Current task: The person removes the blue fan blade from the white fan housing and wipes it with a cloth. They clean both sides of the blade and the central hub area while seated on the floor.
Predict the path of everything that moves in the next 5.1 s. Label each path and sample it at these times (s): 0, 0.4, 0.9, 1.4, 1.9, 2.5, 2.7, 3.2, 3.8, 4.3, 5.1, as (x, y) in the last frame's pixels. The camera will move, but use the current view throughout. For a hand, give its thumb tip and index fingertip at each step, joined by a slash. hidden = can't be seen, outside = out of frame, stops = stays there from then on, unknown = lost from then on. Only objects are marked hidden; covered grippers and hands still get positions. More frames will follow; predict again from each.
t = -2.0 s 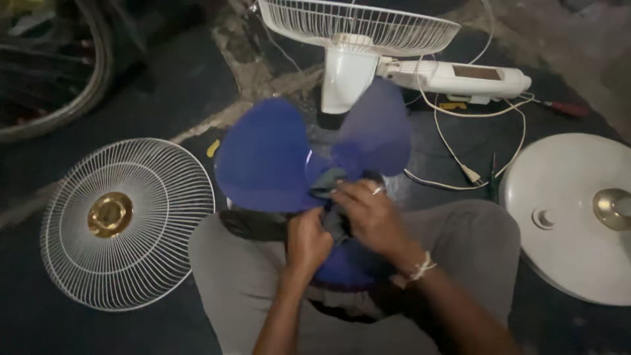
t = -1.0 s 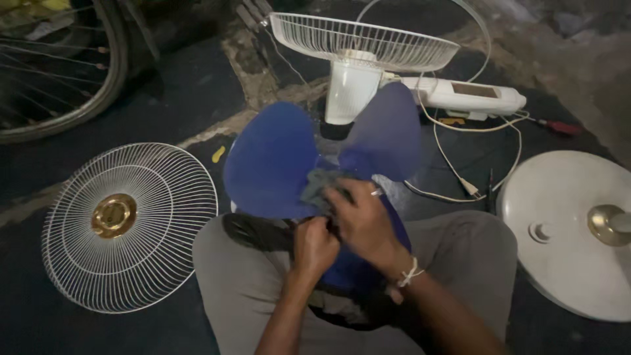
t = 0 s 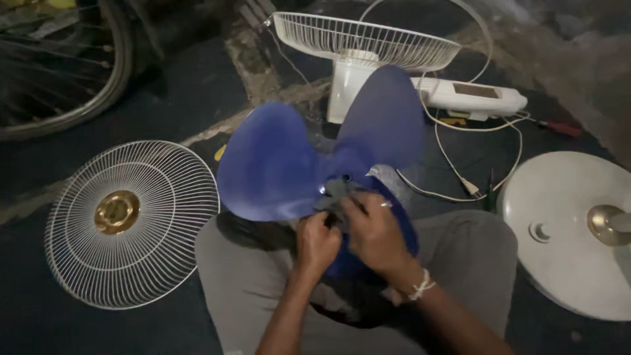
blue three-blade fan propeller: (340, 177) (336, 172) (337, 174) (340, 173) (339, 172) (339, 175) (333, 176) (335, 176) (336, 178) (332, 169) (309, 168)
grey-green cloth: (337, 197) (383, 205) (325, 175) (344, 194) (343, 194) (340, 182) (326, 178) (345, 167) (341, 164) (357, 226) (475, 197)
left hand: (331, 221)/(329, 221) (340, 206)/(331, 215) (334, 216)/(333, 215) (334, 217)/(330, 220) (335, 219)/(331, 218) (338, 220)/(334, 215) (333, 215)/(329, 214) (336, 212)/(331, 209) (338, 210)/(330, 211) (330, 212)/(324, 210) (320, 190)/(313, 195)
right hand: (352, 218)/(343, 196) (411, 202)/(411, 172) (347, 190)/(338, 167) (357, 207)/(350, 189) (358, 206)/(351, 188) (350, 192)/(348, 176) (342, 190)/(339, 173) (358, 179)/(353, 161) (356, 174)/(352, 154) (368, 215)/(368, 207) (568, 119)/(563, 117)

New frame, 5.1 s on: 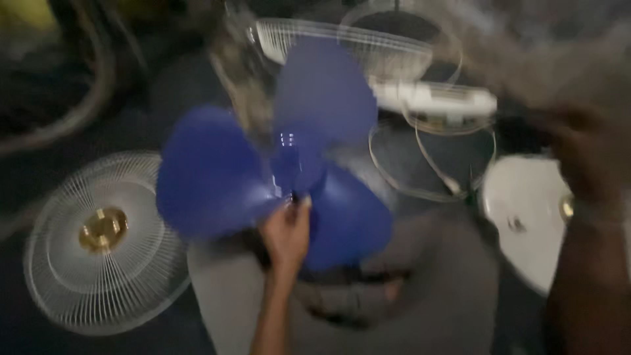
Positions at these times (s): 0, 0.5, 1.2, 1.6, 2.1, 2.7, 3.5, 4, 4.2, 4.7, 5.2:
blue three-blade fan propeller: (297, 164) (292, 147) (271, 150) (282, 155) (294, 162) (292, 162) (345, 152) (361, 148) (355, 142) (337, 173) (317, 179)
grey-green cloth: (461, 194) (536, 176) (392, 274) (384, 263) (350, 264) (360, 237) (404, 226) (415, 221) (420, 220) (422, 215) (408, 190)
left hand: (308, 186)/(301, 191) (304, 180)/(299, 191) (261, 196)/(303, 167) (265, 206)/(314, 179) (286, 212)/(329, 178) (280, 209)/(330, 188) (306, 202)/(317, 212) (345, 211)/(347, 216) (284, 211)/(298, 208) (267, 185)/(309, 193) (268, 193)/(296, 192)
right hand: (552, 118)/(547, 116) (550, 143)/(539, 140) (402, 233)/(388, 224) (378, 218)/(366, 213) (346, 223)/(334, 220) (363, 197)/(351, 193) (406, 204)/(392, 197) (414, 191)/(399, 185) (421, 190)/(406, 184) (425, 180)/(409, 175) (402, 159)/(388, 159)

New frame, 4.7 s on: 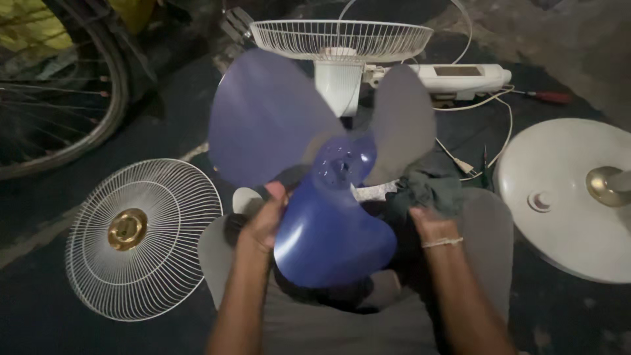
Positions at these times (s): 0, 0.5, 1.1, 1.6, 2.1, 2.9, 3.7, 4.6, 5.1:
blue three-blade fan propeller: (339, 167) (320, 175) (274, 163) (302, 158) (307, 149) (300, 153) (303, 154) (309, 155) (315, 160)
grey-green cloth: (429, 197) (412, 175) (471, 232) (442, 246) (455, 237) (486, 216) (313, 227) (296, 205) (324, 198)
left hand: (272, 185)/(315, 190) (275, 194)/(302, 190) (238, 190)/(302, 174) (267, 181)/(304, 171) (273, 178)/(299, 175) (261, 175)/(296, 174) (273, 177)/(320, 167) (280, 186)/(299, 184) (284, 188)/(308, 178)
right hand: (427, 162)/(411, 159) (401, 144)/(388, 146) (490, 203)/(494, 200) (473, 229)/(478, 217) (506, 110)/(502, 106) (548, 212)/(536, 196) (318, 258)/(307, 226) (309, 209)/(291, 192) (341, 196)/(324, 184)

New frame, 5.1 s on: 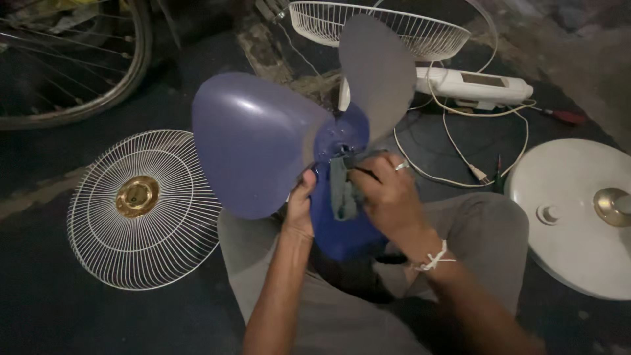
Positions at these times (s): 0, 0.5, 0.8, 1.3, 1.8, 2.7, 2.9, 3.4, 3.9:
blue three-blade fan propeller: (338, 148) (337, 152) (330, 161) (317, 141) (315, 138) (311, 134) (312, 132) (320, 135) (328, 136)
grey-green cloth: (350, 185) (452, 172) (467, 185) (494, 207) (341, 222) (351, 211) (350, 211) (359, 207) (361, 206)
left hand: (305, 173)/(327, 166) (325, 193)/(337, 165) (318, 193)/(327, 170) (299, 165)/(339, 149) (291, 159)/(330, 143) (282, 159)/(329, 144) (284, 154)/(334, 142) (300, 152)/(327, 151) (311, 156)/(324, 150)
right hand: (367, 186)/(352, 171) (478, 168)/(466, 148) (534, 166)/(526, 152) (535, 181)/(535, 162) (332, 246)/(346, 218) (364, 198)/(362, 186) (348, 211)/(355, 191) (358, 218)/(347, 198) (359, 215)/(354, 191)

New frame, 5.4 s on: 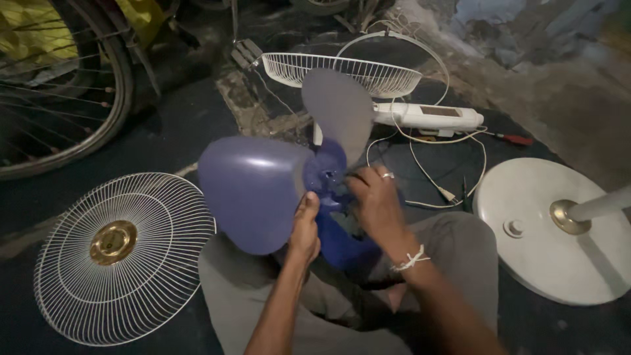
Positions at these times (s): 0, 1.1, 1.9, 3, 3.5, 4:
blue three-blade fan propeller: (326, 177) (314, 174) (300, 171) stops
grey-green cloth: (349, 202) (346, 209) (340, 221) (328, 239) (330, 227) (361, 225)
left hand: (309, 193)/(316, 186) (299, 191)/(302, 179) (296, 185)/(301, 188) stops
right hand: (350, 197)/(342, 183) (352, 202)/(344, 183) (350, 217)/(343, 198) (335, 222)/(328, 209) (336, 216)/(331, 200) (374, 214)/(367, 192)

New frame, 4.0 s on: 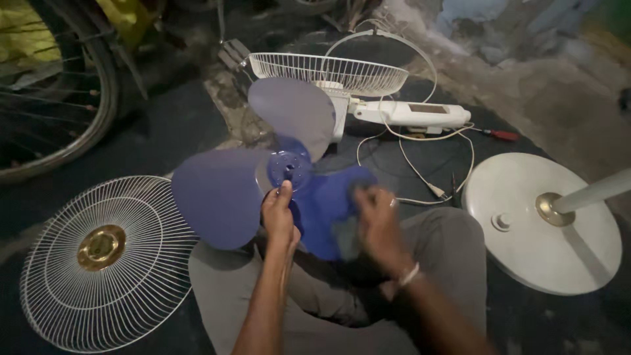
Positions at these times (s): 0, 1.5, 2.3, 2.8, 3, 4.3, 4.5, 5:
blue three-blade fan propeller: (289, 172) (303, 173) (314, 174) (318, 175) (309, 176) (292, 175) (296, 174) (297, 175)
grey-green cloth: (352, 225) (345, 242) (336, 224) (337, 222) (319, 204) (355, 234) (367, 224) (361, 217)
left hand: (286, 184)/(292, 185) (299, 185)/(304, 186) (299, 185)/(310, 181) (300, 187)/(309, 182) (294, 186)/(308, 185) (282, 185)/(294, 180) stops
right hand: (365, 214)/(358, 192) (349, 240)/(346, 219) (344, 208)/(337, 187) (337, 206)/(333, 191) (315, 226)/(310, 207) (363, 231)/(355, 212) (386, 207)/(382, 185) (374, 196)/(371, 177)

